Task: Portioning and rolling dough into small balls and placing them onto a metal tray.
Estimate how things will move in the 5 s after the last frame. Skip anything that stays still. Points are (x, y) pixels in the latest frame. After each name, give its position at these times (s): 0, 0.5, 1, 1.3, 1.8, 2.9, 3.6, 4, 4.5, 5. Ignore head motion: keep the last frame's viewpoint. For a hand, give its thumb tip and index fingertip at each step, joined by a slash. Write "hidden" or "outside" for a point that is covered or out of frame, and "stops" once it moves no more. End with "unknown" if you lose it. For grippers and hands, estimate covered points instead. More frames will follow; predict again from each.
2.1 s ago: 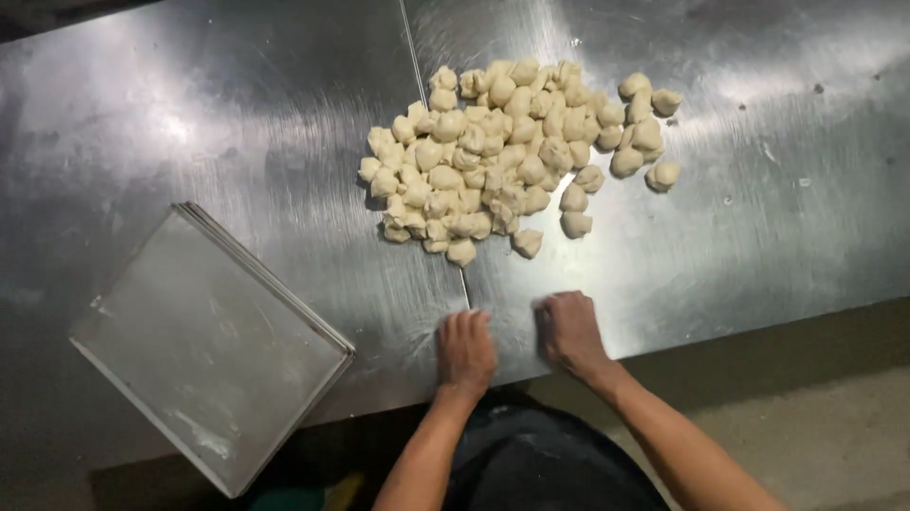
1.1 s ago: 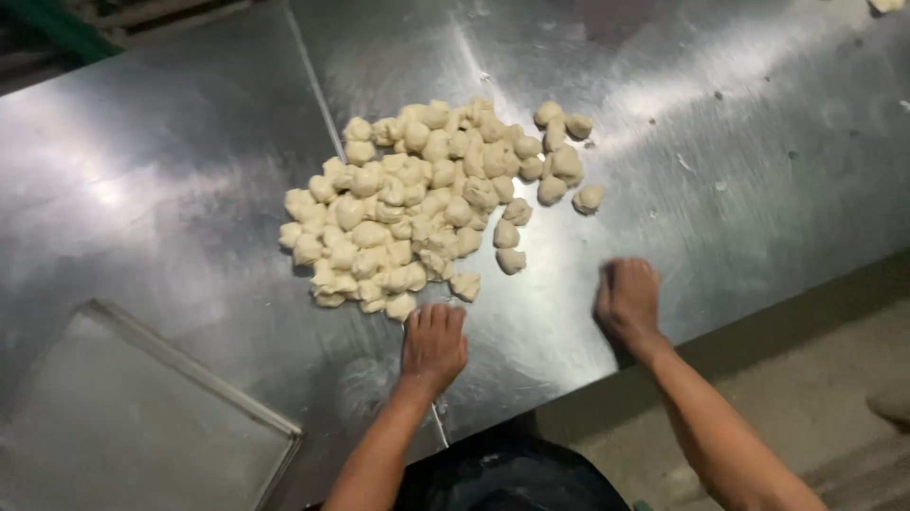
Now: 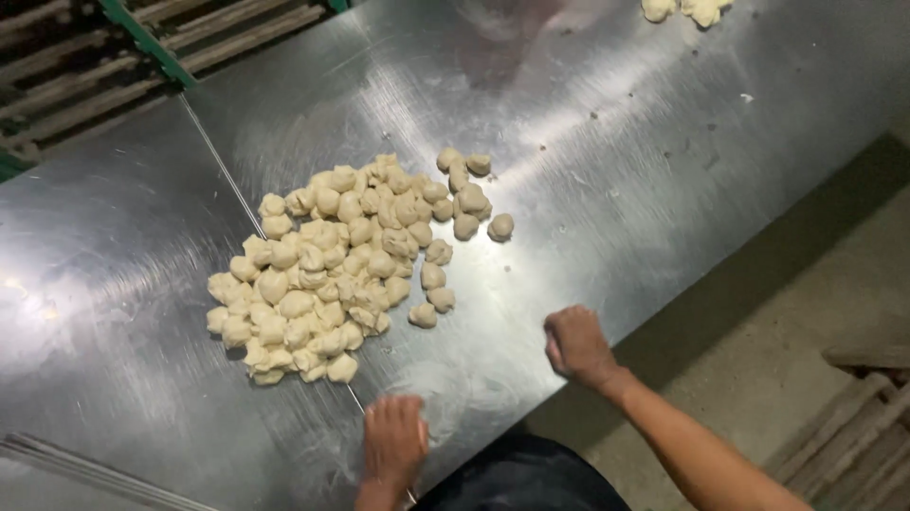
rectangular metal tray: (64, 485) (64, 485) (64, 485) (64, 485) (64, 485) (64, 485) (64, 485) (64, 485) outside outside
small dough ball: hidden hidden hidden hidden hidden (392, 411) outside outside outside outside
left hand: (424, 421)/(420, 401) (454, 452)/(453, 434) (476, 405)/(479, 388) (400, 388)/(397, 370) (401, 410)/(402, 395) outside outside outside outside outside
right hand: (547, 337)/(544, 325) (532, 359)/(532, 347) (496, 348)/(488, 331) (534, 321)/(530, 308) (538, 326)/(534, 310) (380, 429)/(381, 396) outside outside outside (316, 378)/(300, 351)

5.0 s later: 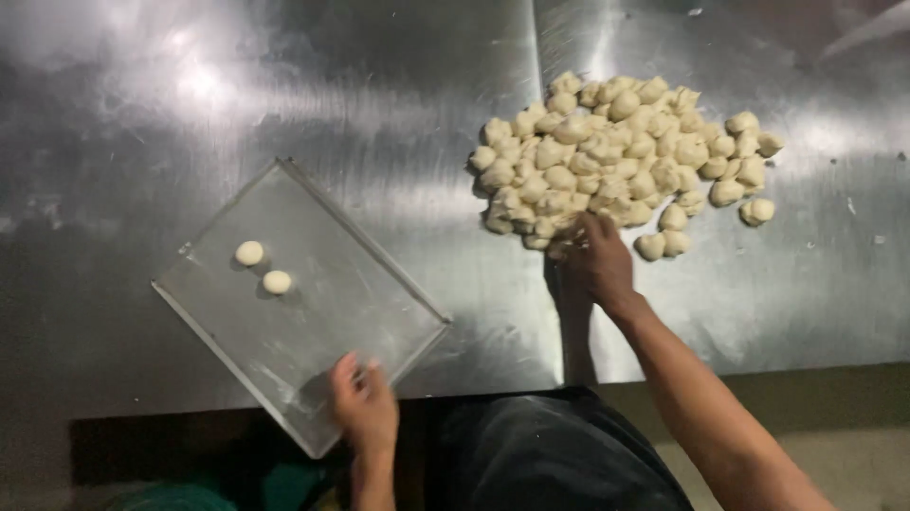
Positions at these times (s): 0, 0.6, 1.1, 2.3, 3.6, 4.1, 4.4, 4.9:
small dough ball: hidden (623, 310) hidden hidden hidden (556, 341) (330, 321) (316, 313)
small dough ball: hidden (774, 326) hidden hidden hidden (733, 300) (565, 298) (350, 353)
small dough ball: (650, 246) (650, 246) (650, 246) (660, 263) (686, 279) stops
left hand: (374, 363)/(355, 355) (630, 334)/(635, 322) (697, 302)/(698, 290) (652, 279)/(655, 273) (638, 289)/(649, 264) (569, 344)/(559, 331) (343, 322)/(314, 311) (326, 319)/(307, 306)
right hand: (568, 246)/(573, 218) (775, 331)/(782, 323) (694, 284)/(703, 278) (712, 266)/(716, 255) (747, 263)/(758, 248) (740, 317)/(736, 294) (567, 315)/(569, 284) (349, 373)/(333, 346)

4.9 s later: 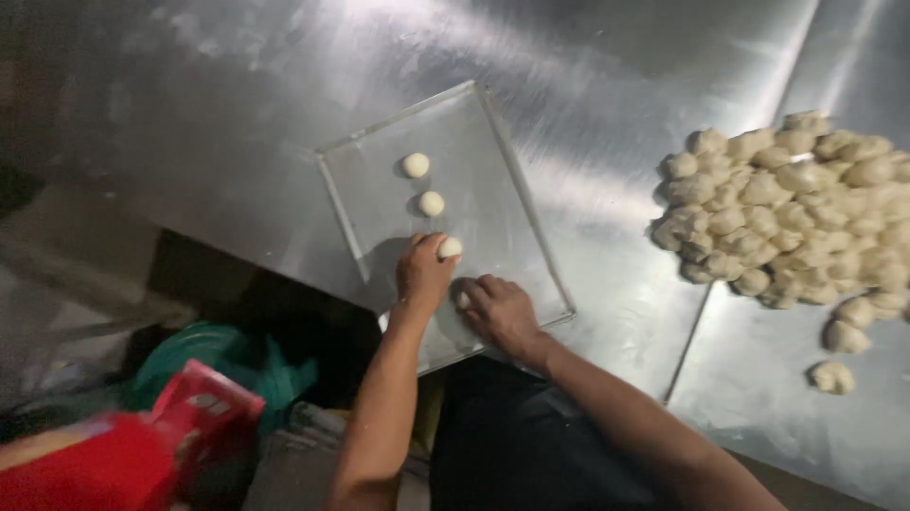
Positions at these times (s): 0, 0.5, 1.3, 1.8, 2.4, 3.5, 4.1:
left hand: (457, 259)/(444, 239) (568, 276)/(560, 258) (739, 386)/(730, 381) (837, 368)/(835, 347) (783, 362)/(776, 353) (828, 430)/(838, 424) (857, 391)/(874, 379)
right hand: (465, 318)/(462, 287) (803, 367)/(850, 356) (898, 452)/outside (880, 368)/(907, 368) (900, 406)/outside (851, 414)/(865, 406) (881, 380)/(891, 370)

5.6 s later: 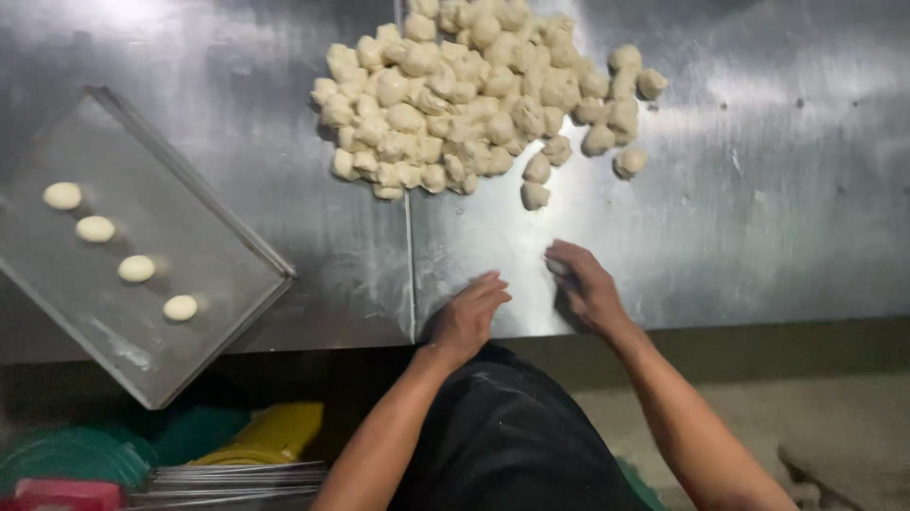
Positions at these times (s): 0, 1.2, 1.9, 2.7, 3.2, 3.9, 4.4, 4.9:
small dough ball: (556, 265) (104, 165) (113, 164) stops
left hand: (490, 310)/(503, 295) (52, 242)/(36, 237) (328, 192)/(329, 176) (513, 258)/(501, 244) (470, 312)/(475, 296) (482, 314)/(489, 298) (542, 250)/(545, 242) (468, 245)/(472, 227)
right hand: (563, 277)/(556, 253) (106, 184)/(79, 146) (402, 119)/(412, 107) (607, 224)/(620, 221) (612, 304)/(621, 298) (589, 305)/(593, 298) (569, 231)/(571, 230) (618, 246)/(624, 230)

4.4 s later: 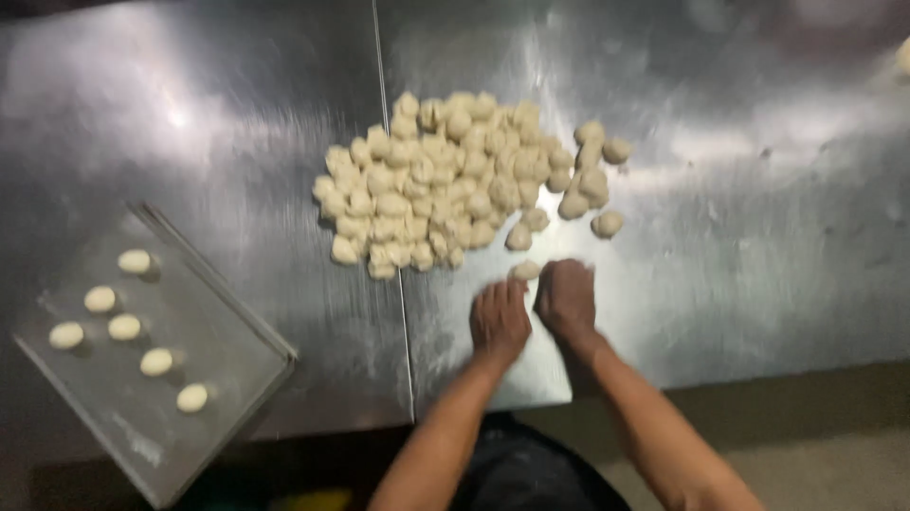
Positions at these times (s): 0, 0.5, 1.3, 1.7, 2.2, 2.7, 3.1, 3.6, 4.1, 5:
small dough ball: hidden hidden hidden hidden hidden (250, 361) (80, 361) (96, 357) stops
small dough ball: hidden hidden hidden hidden (549, 305) (398, 294) (155, 288) (158, 288) (165, 288) (165, 288)
left hand: (521, 301)/(523, 294) (452, 302)/(452, 285) (477, 289)/(480, 276) (466, 361)/(474, 348) (505, 350)/(516, 334) (261, 364)/(237, 352) (85, 360)/(60, 358) (106, 359)/(76, 359) (276, 297)/(265, 284) (492, 297)/(485, 286)
right hand: (547, 280)/(549, 280) (599, 291)/(601, 275) (581, 268)/(584, 256) (572, 324)/(575, 316) (531, 310)/(544, 282) (381, 305)/(381, 280) (124, 303)/(115, 279) (147, 306)/(130, 275) (509, 269)/(522, 253) (579, 282)/(590, 279)

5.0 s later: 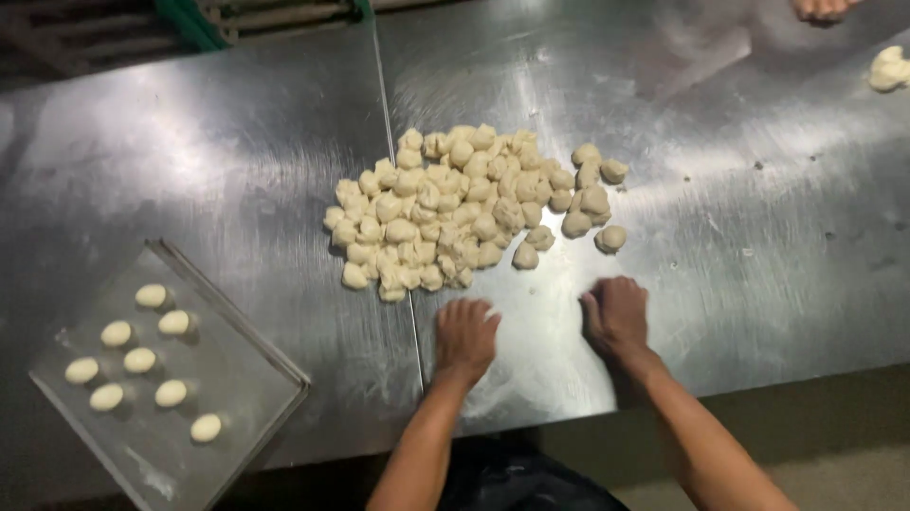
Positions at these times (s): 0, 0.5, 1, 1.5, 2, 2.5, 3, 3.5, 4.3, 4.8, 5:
small dough ball: hidden hidden hidden hidden hidden hidden hidden (422, 408) (136, 425) (106, 427) (109, 433)
small dough ball: hidden hidden hidden hidden hidden hidden (558, 294) (551, 336) (199, 351) (206, 349) (206, 349)
left hand: (498, 315)/(490, 304) (462, 396)/(461, 378) (522, 354)/(527, 337) (481, 303)/(483, 290) (472, 392)/(477, 380) (527, 359)/(535, 346) (503, 344)/(509, 320) (434, 410)/(419, 391) (153, 422)/(133, 421) (139, 429)/(113, 425) (261, 353)/(248, 339)
right hand: (583, 297)/(595, 294) (618, 368)/(620, 355) (540, 324)/(538, 313) (579, 282)/(581, 273) (596, 363)/(600, 356) (540, 320)/(545, 307) (544, 302)/(556, 276) (564, 349)/(554, 323) (194, 366)/(180, 344) (345, 299)/(349, 274) (388, 281)/(394, 269)

